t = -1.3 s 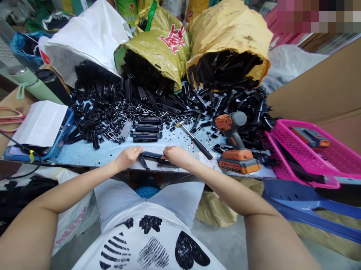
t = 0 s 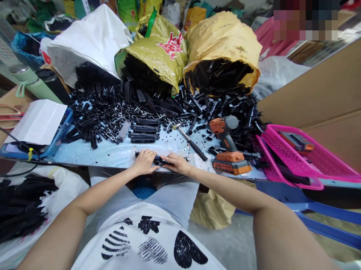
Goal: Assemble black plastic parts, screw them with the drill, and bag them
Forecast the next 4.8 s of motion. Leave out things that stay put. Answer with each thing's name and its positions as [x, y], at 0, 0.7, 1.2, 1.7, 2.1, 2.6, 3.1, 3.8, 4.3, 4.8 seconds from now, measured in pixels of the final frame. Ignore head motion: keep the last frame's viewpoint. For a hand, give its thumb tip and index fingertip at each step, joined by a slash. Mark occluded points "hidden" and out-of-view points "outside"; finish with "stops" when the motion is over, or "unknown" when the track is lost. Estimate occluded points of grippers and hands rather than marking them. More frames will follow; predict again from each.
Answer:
black plastic hinged assembly: [159, 160] [151, 158] [154, 161] [157, 161] [157, 163] [157, 209] [144, 157] [143, 147] stops
black plastic hinged assembly: hidden hidden hidden hidden hidden hidden hidden [153, 101] [157, 157] [159, 159]
left hand: [160, 166]/[157, 155] [150, 165]/[144, 165] [143, 164]/[139, 167] [147, 170]/[147, 165] [153, 154]/[146, 156] [144, 191]/[151, 201] [152, 163]/[151, 153] [111, 116]/[103, 116] [143, 162]/[146, 157] [155, 168]/[151, 163]
right hand: [165, 164]/[161, 155] [160, 160]/[156, 152] [139, 159]/[135, 153] [164, 168]/[166, 151] [167, 169]/[173, 166] [176, 211]/[163, 202] [159, 125]/[159, 125] [153, 109]/[157, 104] [159, 162]/[157, 153] [158, 152]/[156, 144]

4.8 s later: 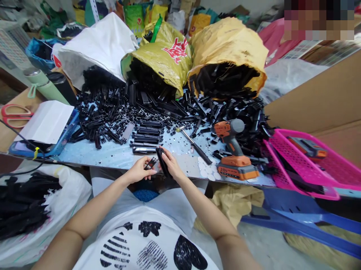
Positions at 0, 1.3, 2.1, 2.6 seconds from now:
left hand: [158, 171]/[154, 165] [147, 161]/[142, 150] [156, 161]/[159, 155] [159, 169]/[157, 158]
right hand: [162, 154]/[159, 147] [166, 138]/[165, 133] [168, 172]/[171, 168] [168, 165]/[169, 163]

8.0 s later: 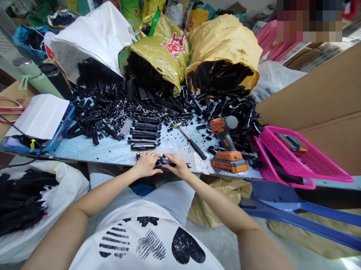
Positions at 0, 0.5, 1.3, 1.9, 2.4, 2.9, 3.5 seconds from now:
orange cordless drill: [227, 143] [227, 143] [227, 143] [227, 143] [222, 144] [164, 102] [153, 103]
black plastic hinged assembly: [160, 160] [160, 161] [161, 194] [145, 155] [140, 154] stops
left hand: [160, 169]/[159, 156] [161, 167]/[158, 158] [154, 173]/[150, 179] [156, 166]/[153, 150] [163, 129]/[155, 121] [165, 133]/[155, 122] [165, 133]/[155, 122]
right hand: [164, 166]/[163, 155] [166, 168]/[161, 158] [174, 194]/[172, 186] [191, 141]/[203, 133] [205, 133]/[210, 134] [155, 109]/[157, 108] [144, 112]/[147, 111]

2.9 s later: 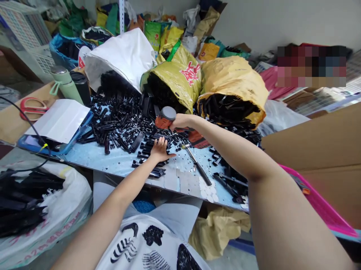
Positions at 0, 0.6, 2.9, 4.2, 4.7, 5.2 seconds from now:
orange cordless drill: [180, 126] [169, 124] [197, 133] [195, 149] [195, 160] [197, 173]
left hand: [175, 154]/[166, 140] [176, 154]/[166, 140] [160, 179]/[159, 163] [160, 178]/[156, 160] stops
right hand: [172, 132]/[174, 131] [162, 133]/[165, 132] [183, 135]/[187, 135] [185, 155]/[184, 153] [185, 167]/[182, 163] [187, 180]/[181, 176]

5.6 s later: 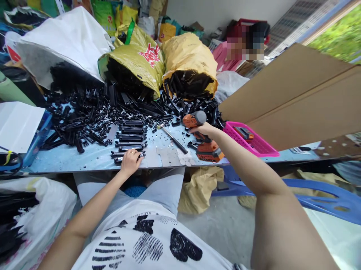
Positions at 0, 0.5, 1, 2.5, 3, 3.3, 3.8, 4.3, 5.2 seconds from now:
white woven sack with red print: [31, 224] [31, 224] [31, 224] [31, 224] [31, 224] [31, 224] [31, 224] outside outside
bunch of black plastic assemblies: [131, 140] [131, 140] [131, 140] [135, 167] [1, 232] outside outside hidden hidden
left hand: [142, 157]/[141, 154] [133, 157]/[131, 152] [121, 157]/[120, 156] unknown
right hand: [188, 132]/[189, 127] [198, 132]/[209, 131] [143, 123]/[141, 123] [132, 160]/[128, 152] outside unknown

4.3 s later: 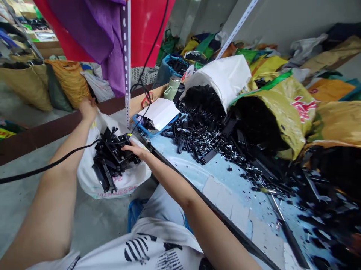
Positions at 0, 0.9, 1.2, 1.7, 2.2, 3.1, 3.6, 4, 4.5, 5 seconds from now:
white woven sack with red print: [112, 159] [112, 164] [113, 166] [115, 166] [115, 166] [117, 159] [105, 161] [99, 165] stops
long black plastic part: hidden hidden hidden hidden hidden hidden hidden hidden [224, 166] [234, 205]
left hand: [93, 103]/[90, 105] [106, 199]/[117, 183] [106, 185]/[111, 175] [143, 203]/[139, 207] [114, 146]/[117, 144] [107, 167]/[107, 162] [57, 157]/[42, 163] [105, 174]/[97, 153] [188, 150]/[183, 148] [239, 189]/[240, 182]

